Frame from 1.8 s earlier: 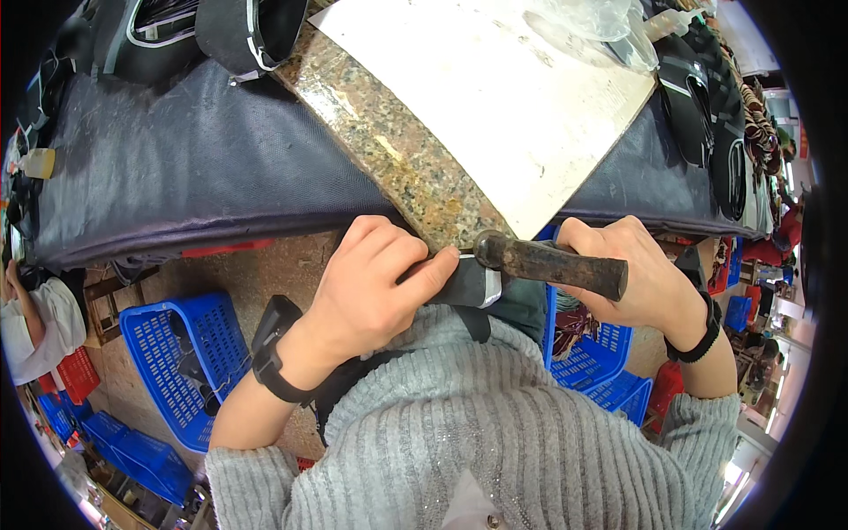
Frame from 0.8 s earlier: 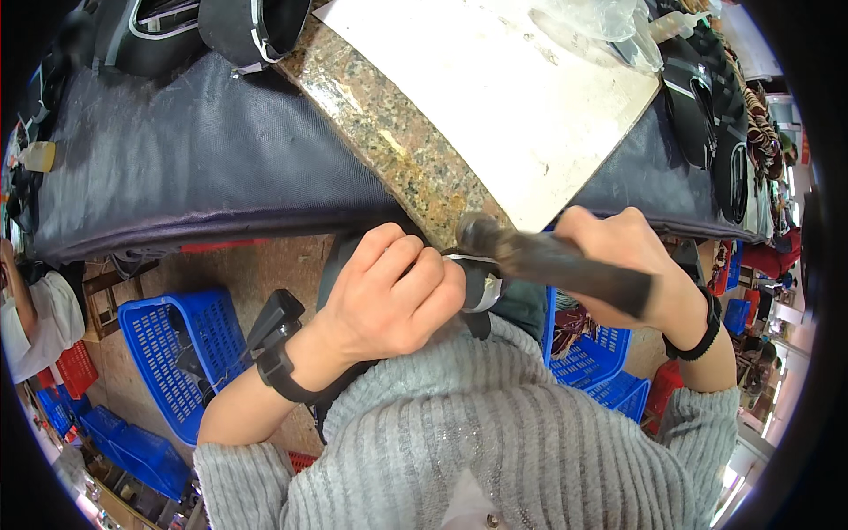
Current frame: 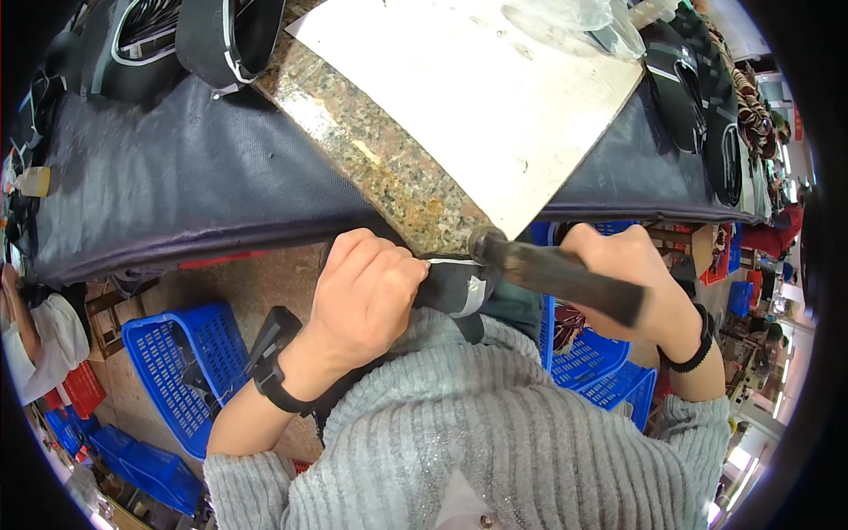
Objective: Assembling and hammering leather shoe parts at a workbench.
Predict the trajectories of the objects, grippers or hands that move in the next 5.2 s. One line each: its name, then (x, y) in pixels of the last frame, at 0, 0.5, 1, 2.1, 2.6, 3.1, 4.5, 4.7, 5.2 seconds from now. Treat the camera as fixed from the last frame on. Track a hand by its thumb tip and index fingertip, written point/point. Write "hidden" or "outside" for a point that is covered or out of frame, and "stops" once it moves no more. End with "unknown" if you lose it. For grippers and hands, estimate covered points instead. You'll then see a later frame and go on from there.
wooden-handled hammer: (556, 272) (587, 155) (616, 66) stops
black leather shoe upper: (450, 288) (399, 313) (224, 79) (499, 262) (499, 270) (540, 232) (719, 123) (702, 104) (689, 72)
left hand: (413, 267)/(419, 266) (355, 295)/(349, 294) (329, 145)/(293, 112) (439, 103)/(443, 108) (415, 79)/(463, 85) (496, 57)/(469, 86) (721, 80)/(726, 64) (700, 57)/(703, 23) (663, 39)/(661, 10)
right hand: (556, 293)/(563, 270) (575, 187)/(582, 168) (521, 101)/(429, 16) (497, 92)/(477, 91) (511, 86)/(501, 104) (560, 82)/(521, 72) (691, 198)/(684, 204) (695, 185)/(713, 177) (665, 127)/(702, 119)

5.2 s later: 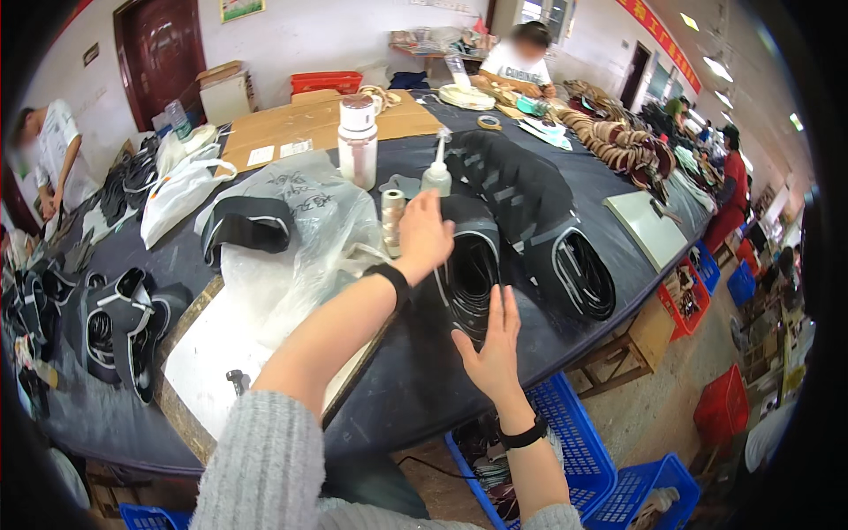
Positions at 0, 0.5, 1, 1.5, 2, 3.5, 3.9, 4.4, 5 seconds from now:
black leather shoe upper: (132, 329) (132, 329) (144, 287) (198, 386) (234, 367) (222, 399) stops
black leather shoe upper: hidden hidden (171, 299) (131, 371) (187, 352) (85, 343) stops
left hand: (449, 228)/(435, 196) (178, 299)/(175, 280) (133, 276)/(134, 277) (184, 431)/(198, 423) (202, 401)/(201, 382) (189, 434)/(180, 424) (187, 439)/(184, 436) (187, 447)/(178, 444) (190, 439)/(183, 441)
right hand: (461, 333)/(505, 289) (501, 311)/(534, 283) (481, 371)/(513, 335) (187, 394)/(184, 382) (241, 416)/(251, 386) (208, 426)/(209, 410) (205, 434)/(203, 421) (203, 440)/(202, 432) (213, 443)/(212, 434)

